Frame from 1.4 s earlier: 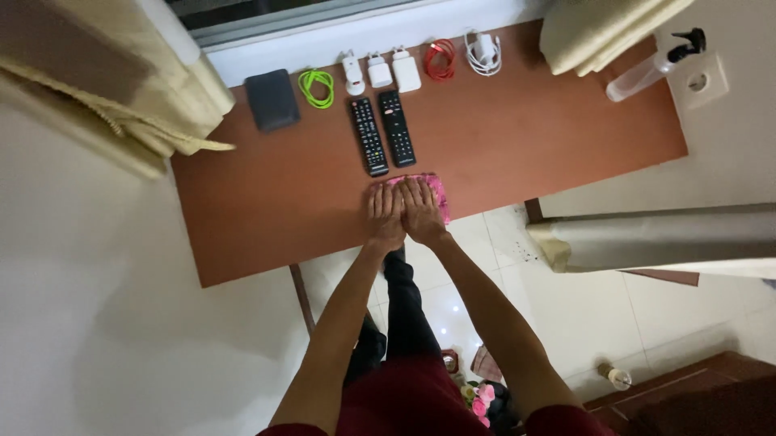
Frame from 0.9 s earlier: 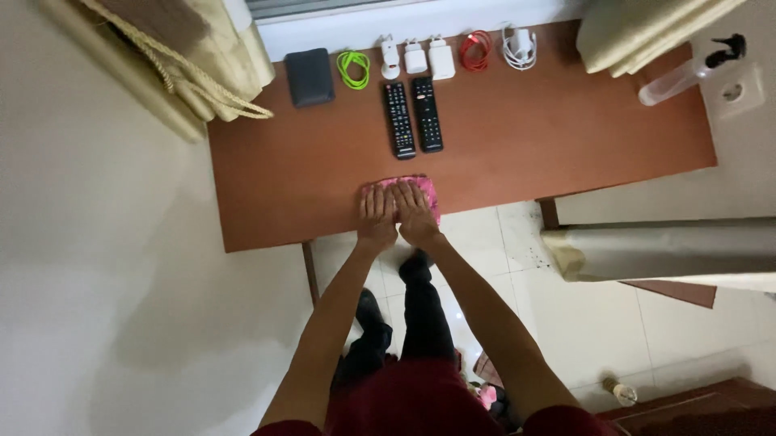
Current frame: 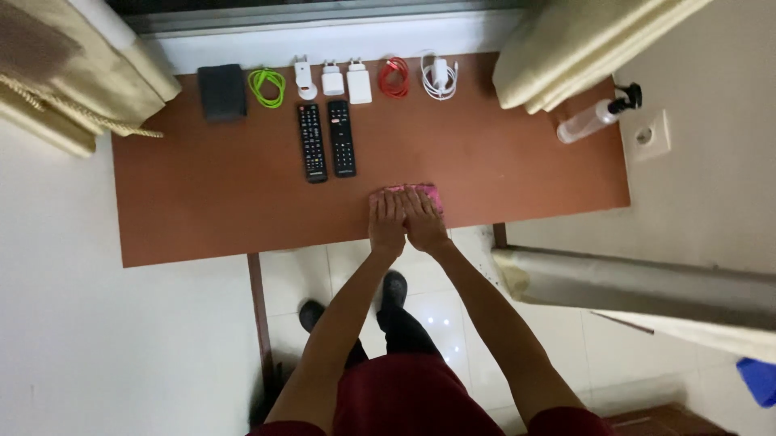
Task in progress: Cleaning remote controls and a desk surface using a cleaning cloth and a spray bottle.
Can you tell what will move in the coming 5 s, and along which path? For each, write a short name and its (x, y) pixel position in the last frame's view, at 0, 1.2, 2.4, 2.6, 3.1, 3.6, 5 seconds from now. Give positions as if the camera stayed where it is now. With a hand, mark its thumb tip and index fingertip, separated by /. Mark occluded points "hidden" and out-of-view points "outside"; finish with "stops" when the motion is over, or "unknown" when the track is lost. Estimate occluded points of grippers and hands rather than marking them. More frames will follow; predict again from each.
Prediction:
pink cleaning cloth: (410, 202) (397, 135) (401, 197) (401, 187) (390, 157) (397, 156) (401, 200)
left hand: (399, 225)/(395, 193) (390, 152)/(381, 123) (396, 214)/(388, 185) (391, 189)/(386, 174) (381, 156)/(377, 144) (385, 164)/(381, 146) (396, 232)/(383, 206)
right hand: (404, 222)/(402, 192) (391, 156)/(387, 118) (400, 216)/(396, 185) (396, 204)/(396, 174) (387, 170)/(384, 141) (393, 170)/(391, 143) (403, 228)/(387, 190)

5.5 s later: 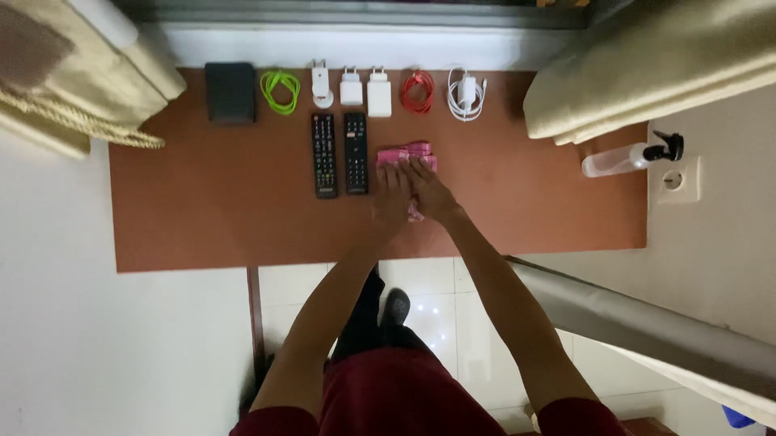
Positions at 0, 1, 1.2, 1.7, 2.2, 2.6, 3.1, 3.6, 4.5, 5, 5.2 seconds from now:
pink cleaning cloth: (407, 173) (407, 183) (404, 192) (400, 194) (401, 176) (401, 169) (405, 196) (405, 239) (399, 173) (400, 198) (400, 222)
left hand: (411, 198)/(398, 160) (404, 217)/(400, 171) (403, 226)/(398, 178) (397, 215)/(394, 177) (398, 204)/(396, 162) (400, 196)/(398, 156) (405, 226)/(399, 180) (402, 259)/(399, 224) (402, 181)/(393, 151) (401, 232)/(396, 186) (396, 253)/(394, 204)
right hand: (413, 195)/(400, 163) (397, 229)/(401, 177) (398, 233)/(402, 180) (398, 228)/(399, 179) (397, 213)/(400, 168) (393, 203)/(395, 157) (396, 237)/(404, 186) (400, 269)/(401, 228) (395, 202)/(400, 165) (393, 225)/(395, 190) (395, 250)/(396, 213)

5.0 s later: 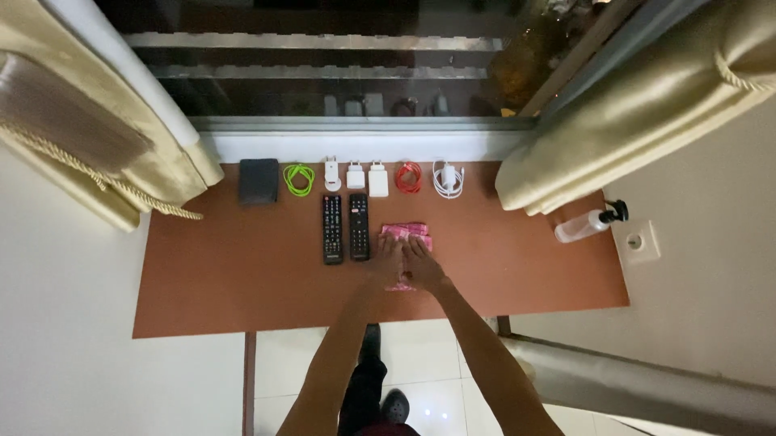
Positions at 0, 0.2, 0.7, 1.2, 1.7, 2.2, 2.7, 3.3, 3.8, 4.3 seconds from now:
pink cleaning cloth: (406, 251) (408, 272) (408, 283) (405, 248) (407, 231) (414, 263) (427, 300) (435, 264) (440, 240) (453, 275)
left hand: (409, 281)/(402, 241) (407, 302)/(402, 257) (412, 308)/(401, 262) (406, 267)/(400, 231) (412, 247)/(403, 216) (417, 280)/(415, 248) (424, 316)/(426, 284) (428, 285)/(431, 253) (443, 254)/(439, 224) (449, 309)/(448, 261)
right hand: (402, 276)/(401, 244) (405, 298)/(403, 264) (404, 306)/(404, 271) (400, 271)/(401, 238) (404, 254)/(407, 222) (412, 288)/(414, 255) (424, 326)/(426, 292) (433, 282)/(436, 255) (436, 260)/(441, 233) (448, 295)/(454, 270)

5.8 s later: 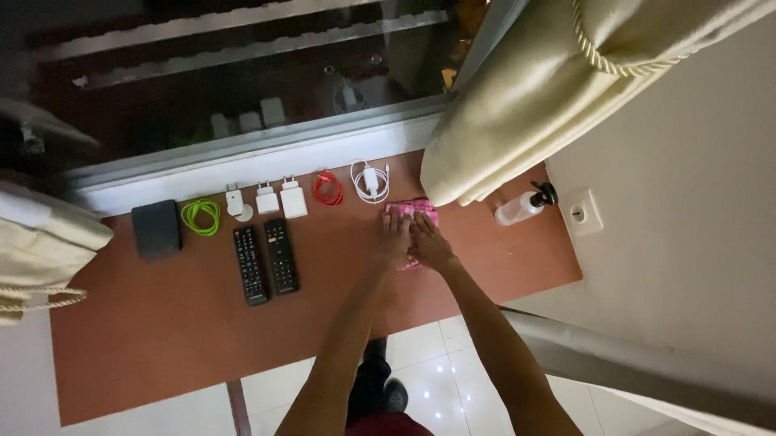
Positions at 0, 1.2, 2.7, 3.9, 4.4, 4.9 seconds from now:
pink cleaning cloth: (411, 230) (433, 287) (439, 272) (391, 247) (407, 235) (457, 261)
left hand: (416, 252)/(407, 214) (438, 316)/(428, 272) (443, 303)/(432, 260) (399, 275)/(380, 236) (416, 257)/(400, 222) (462, 294)/(455, 247)
right hand: (408, 252)/(409, 220) (434, 312)/(432, 278) (439, 301)/(437, 264) (397, 267)/(388, 235) (415, 261)/(406, 226) (459, 284)/(457, 250)

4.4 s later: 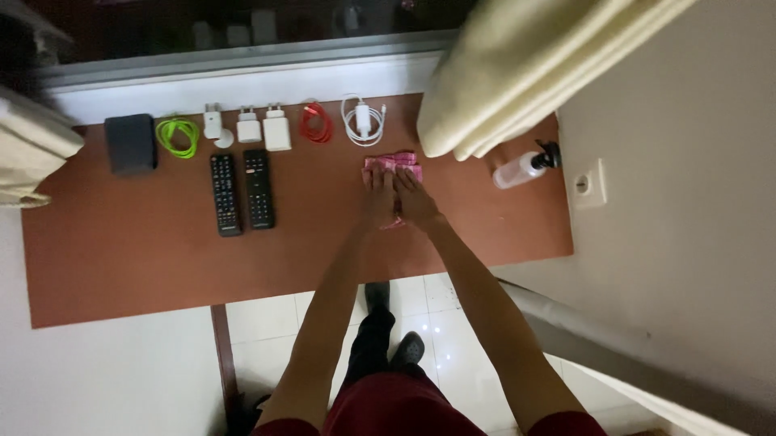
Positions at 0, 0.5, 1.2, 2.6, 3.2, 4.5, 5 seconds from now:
pink cleaning cloth: (393, 184) (442, 218) (459, 218) (510, 217) (526, 192) (518, 221) (522, 203)
left hand: (400, 208)/(388, 168) (442, 253)/(443, 203) (459, 251)/(458, 204) (501, 245)/(512, 202) (517, 228)/(531, 174) (518, 251)/(516, 207) (521, 239)/(524, 191)
right hand: (398, 212)/(393, 174) (441, 243)/(444, 207) (458, 239)/(457, 208) (502, 232)/(517, 206) (521, 211)/(532, 183) (514, 249)/(521, 210) (513, 222)/(525, 190)

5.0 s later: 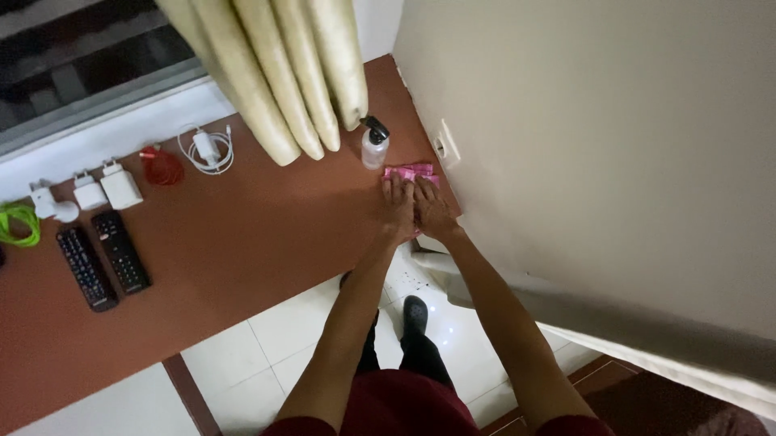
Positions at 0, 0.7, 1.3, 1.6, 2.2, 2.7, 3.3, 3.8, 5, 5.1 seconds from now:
pink cleaning cloth: (411, 194) (403, 206) (377, 207) (359, 192) (354, 191) (339, 214) (323, 209) (315, 193) (361, 194) (363, 194)
clear spray bottle with black nozzle: (375, 144) (375, 144) (375, 144) (375, 144) (375, 144) (375, 144) (375, 144) (375, 144) (375, 144) (408, 131)
left hand: (421, 228)/(407, 182) (416, 235)/(391, 195) (388, 237)/(368, 195) (370, 220)/(350, 177) (363, 212)/(344, 178) (361, 244)/(326, 206) (341, 237)/(310, 193) (331, 213)/(307, 182) (366, 193)/(346, 163) (366, 196)/(347, 169)
right hand: (412, 214)/(411, 180) (407, 234)/(400, 197) (383, 228)/(372, 200) (367, 215)/(352, 177) (360, 211)/(349, 180) (349, 234)/(329, 204) (333, 225)/(319, 199) (318, 208)/(308, 175) (398, 152)/(412, 126) (398, 149)/(409, 125)

